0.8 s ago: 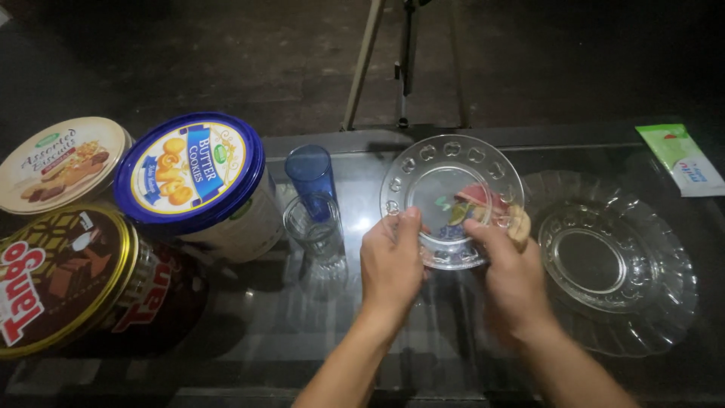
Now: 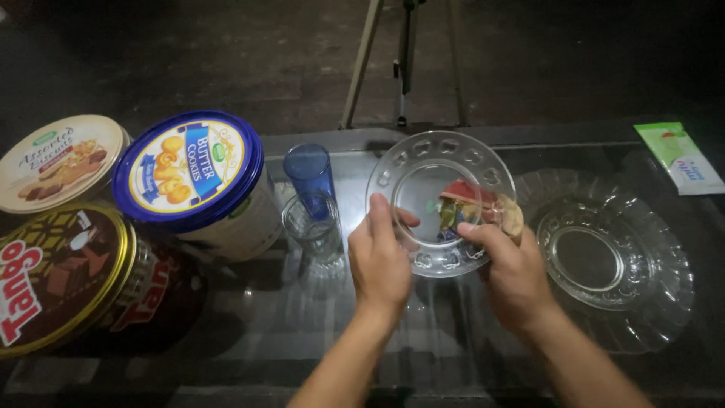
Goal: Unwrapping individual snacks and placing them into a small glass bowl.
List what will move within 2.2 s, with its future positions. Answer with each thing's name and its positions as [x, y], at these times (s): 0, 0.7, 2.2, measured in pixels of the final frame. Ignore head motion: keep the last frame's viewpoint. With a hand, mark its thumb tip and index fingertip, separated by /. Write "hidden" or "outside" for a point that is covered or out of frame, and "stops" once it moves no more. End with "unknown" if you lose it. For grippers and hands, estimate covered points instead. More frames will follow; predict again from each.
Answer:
small clear glass bowl: [441, 203] [431, 217] [433, 205]
colorful patterned cloth: [478, 210] [470, 217] [462, 220]
left hand: [377, 198]/[417, 225] [331, 200]/[389, 206] [386, 211]/[401, 218]
right hand: [468, 226]/[460, 204] [461, 233]/[453, 219] [431, 249]/[427, 231]

